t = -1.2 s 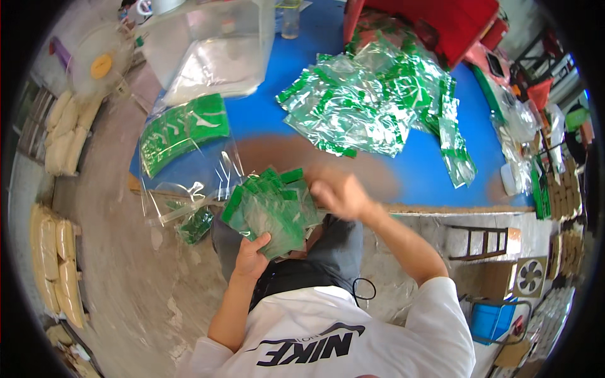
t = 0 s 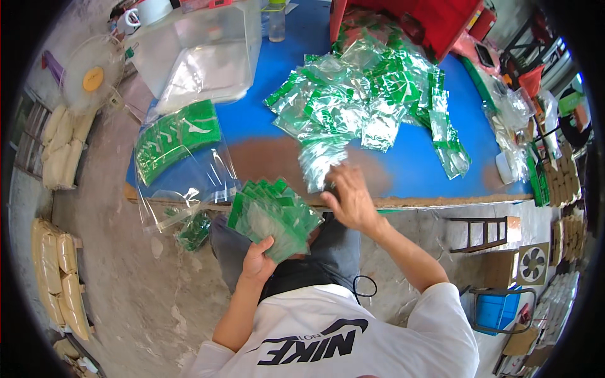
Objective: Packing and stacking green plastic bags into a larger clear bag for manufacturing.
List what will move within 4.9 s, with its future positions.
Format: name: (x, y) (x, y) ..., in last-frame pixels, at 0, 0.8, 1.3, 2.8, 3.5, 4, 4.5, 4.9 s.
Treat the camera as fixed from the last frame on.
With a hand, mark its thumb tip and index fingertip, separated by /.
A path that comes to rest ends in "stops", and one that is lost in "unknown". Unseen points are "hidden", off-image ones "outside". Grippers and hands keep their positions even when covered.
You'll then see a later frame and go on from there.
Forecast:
stack of green-topped clear bags: (274, 217) (271, 210) (261, 214) (269, 219) (262, 218) (263, 214) (270, 212) (270, 207)
green-topped clear plastic bag: hidden hidden hidden (326, 139) (333, 153) (334, 152) (345, 160) hidden
left hand: (270, 236)/(273, 218) (269, 234)/(273, 215) (260, 241)/(262, 220) (262, 246)/(271, 225) (254, 245)/(261, 225) (256, 233)/(264, 219) (263, 229)/(271, 215) (263, 231)/(265, 214)
right hand: (324, 193)/(329, 174) (328, 133)/(336, 119) (300, 137)/(304, 118) (317, 173)/(331, 150) (318, 191)/(334, 161) (333, 179)/(334, 153) (356, 180)/(345, 152) (347, 122)/(370, 99)

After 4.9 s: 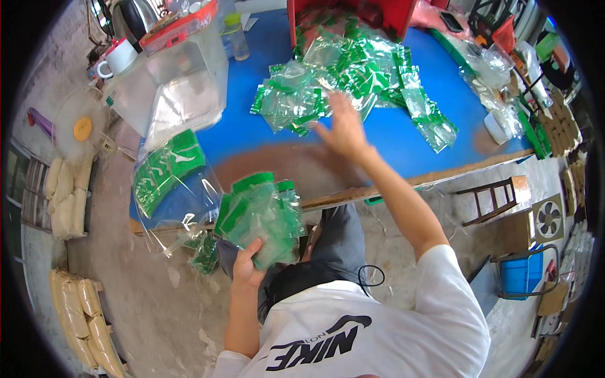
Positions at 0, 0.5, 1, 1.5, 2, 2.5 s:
stack of green-topped clear bags: (260, 217) (258, 214) (241, 189) (263, 167) (261, 169) (257, 157)
left hand: (257, 240)/(258, 224) (253, 234)/(254, 220) (255, 215)/(247, 191) (272, 197)/(246, 158) (269, 193)/(238, 155) (268, 186)/(221, 144)
right hand: (313, 122)/(331, 95) (333, 161)/(329, 142) (267, 195)/(289, 125) (276, 201)/(282, 144) (277, 195)/(281, 139) (273, 196)/(269, 144)

